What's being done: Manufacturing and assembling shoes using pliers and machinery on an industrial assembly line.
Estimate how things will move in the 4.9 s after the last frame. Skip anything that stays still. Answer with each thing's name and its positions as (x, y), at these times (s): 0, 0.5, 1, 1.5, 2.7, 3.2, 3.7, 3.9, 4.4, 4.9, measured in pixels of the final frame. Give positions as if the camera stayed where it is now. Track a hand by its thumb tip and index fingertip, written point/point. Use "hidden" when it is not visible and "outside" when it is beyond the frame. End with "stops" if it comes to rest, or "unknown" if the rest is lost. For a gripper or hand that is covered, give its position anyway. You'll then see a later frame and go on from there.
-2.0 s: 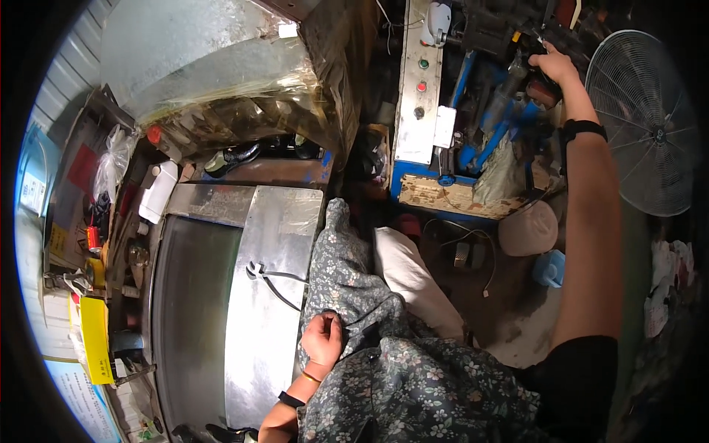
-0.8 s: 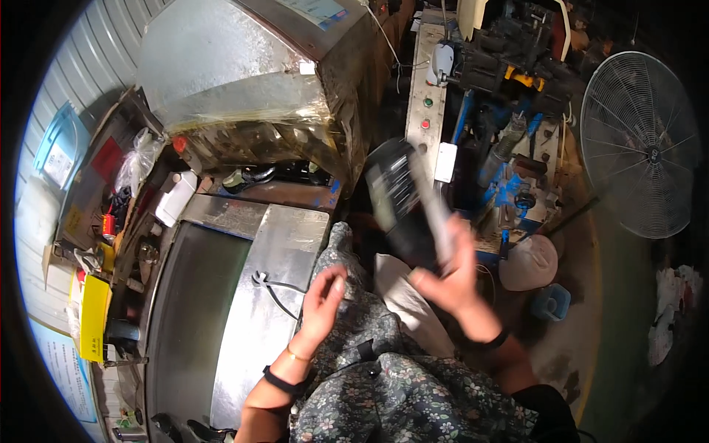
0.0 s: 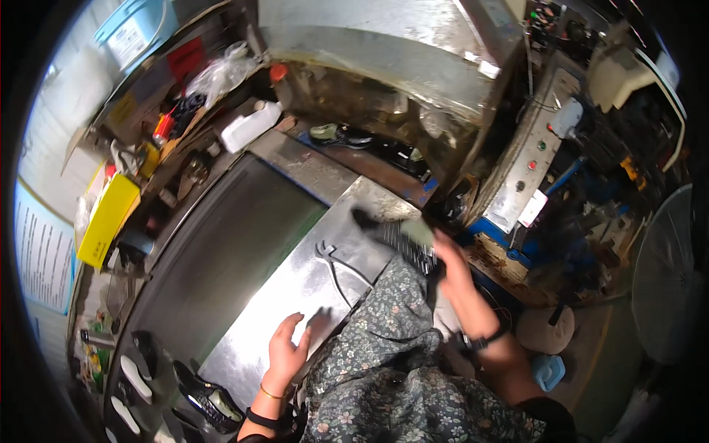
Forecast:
black patent shoe on green last: (401, 238) (381, 167) stops
black shoe with white insole: (208, 398) (183, 381) (223, 361) (417, 362) (399, 333) (379, 339) (386, 339) (386, 334) (338, 331) (625, 236)
left hand: (310, 329)/(303, 317) (195, 365)/(174, 364) (250, 371)/(258, 362) (403, 272)/(418, 284) (404, 287)/(398, 267) (376, 287)/(365, 293) (370, 255)/(396, 268) (398, 263)/(393, 273) (295, 294)/(313, 289) (370, 334)/(373, 328)
right hand: (440, 247)/(428, 232) (396, 296)/(393, 288) (354, 272)/(347, 255) (404, 324)/(416, 297) (410, 309)/(418, 312) (386, 319)/(412, 297) (422, 279)/(410, 293) (406, 261)/(407, 265) (350, 369)/(338, 329) (600, 249)/(621, 224)

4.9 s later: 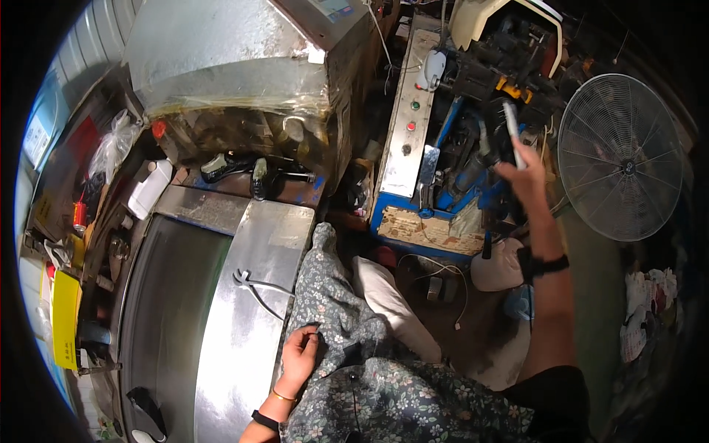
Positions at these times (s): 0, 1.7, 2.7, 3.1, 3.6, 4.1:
black shoe with white insole: (504, 142) hidden (476, 144) (476, 144) hidden hidden
black shoe with white insole: hidden (213, 441) (325, 325) (330, 319) (328, 327) (321, 320)
left hand: (313, 337)/(313, 331) (195, 426)/(176, 427) (303, 267)/(318, 271) (316, 288)/(296, 268) (311, 298)/(299, 281) (274, 294)/(291, 296)

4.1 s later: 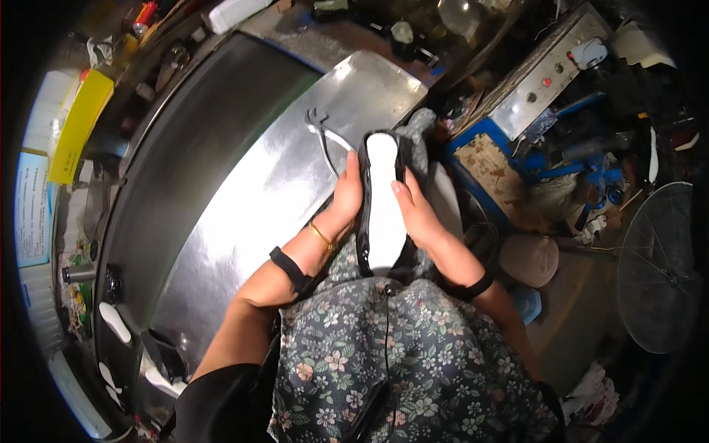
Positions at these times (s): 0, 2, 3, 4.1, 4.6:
black shoe with white insole: hidden (631, 177) (400, 221) (360, 25) (360, 25)
black shoe with white insole: (382, 203) (281, 162) (281, 162) (596, 127) (646, 172)
left hand: (349, 150)/(361, 162) (315, 235)/(311, 204) (370, 193)/(365, 175) (382, 220)/(386, 184) (355, 222)/(356, 205)
right hand: (396, 188)/(398, 169) (629, 156)/(633, 150) (455, 197)/(427, 194) (591, 171)/(603, 144) (640, 171)/(647, 159)

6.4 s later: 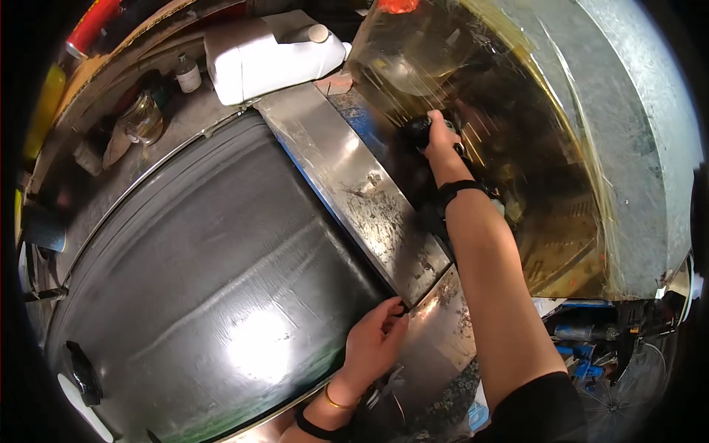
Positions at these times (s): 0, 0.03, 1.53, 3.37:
black patent shoe on green last: (430, 131) (432, 131) (421, 112) hidden
right hand: (428, 115)/(451, 139) (432, 116)/(448, 135) (468, 173)/(477, 172) (606, 380)/(623, 373)

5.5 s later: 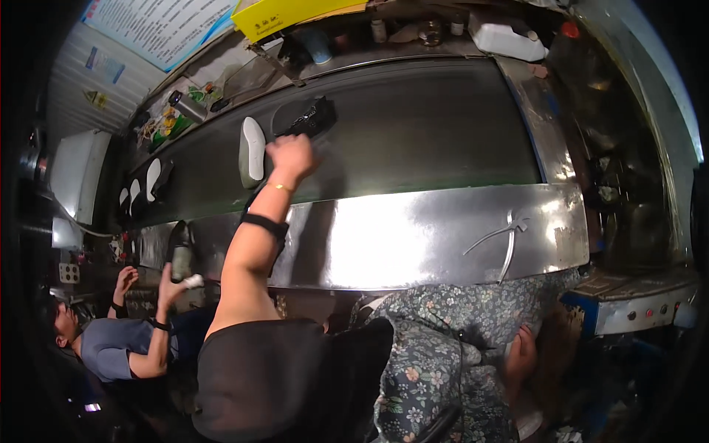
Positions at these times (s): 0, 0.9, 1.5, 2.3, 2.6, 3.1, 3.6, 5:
black shoe with white insole: (271, 183) (505, 323) (514, 335) (500, 326) (500, 328) (491, 309) (492, 306) hidden
left hand: (312, 160)/(300, 145) (546, 270)/(547, 274) (553, 319)/(562, 295) (533, 306)/(542, 289) (537, 284)/(543, 287) (502, 290)/(494, 270) (542, 247)/(529, 268) (488, 325)/(497, 319)
right hand: (518, 339)/(519, 332) (550, 292)/(558, 283) (542, 324)/(551, 310) (521, 317)/(517, 326) (510, 328)/(526, 316) (501, 307)/(526, 301) (559, 276)/(541, 277) unknown

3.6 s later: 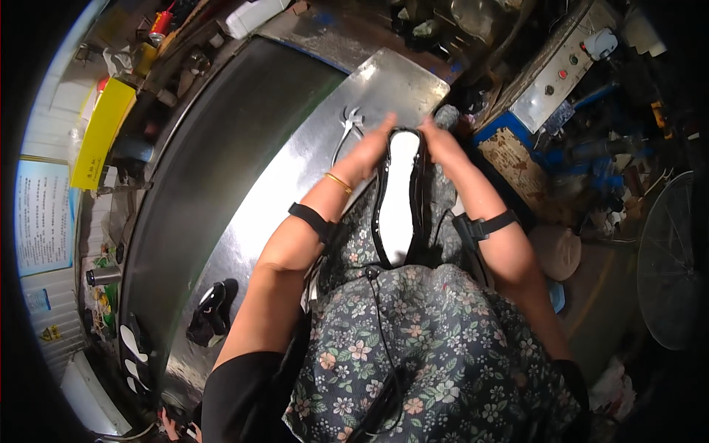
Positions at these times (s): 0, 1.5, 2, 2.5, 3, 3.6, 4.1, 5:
black shoe with white insole: (400, 197) (654, 147) (652, 148) (655, 125) hidden hidden hidden hidden
black shoe with white insole: (212, 312) (212, 312) (212, 312) (212, 312) (198, 322) (414, 206) (439, 204) (432, 194)
left hand: (384, 116)/(400, 141) (408, 213)/(412, 201) (408, 212)/(411, 201) (301, 224)/(296, 210) (227, 285)/(217, 278) (369, 178)/(375, 157) (434, 140)/(446, 151) (422, 174)/(415, 153)
right hand: (426, 121)/(420, 137) (644, 159)/(653, 144) (636, 154)/(651, 142) (646, 131)/(655, 123) unknown

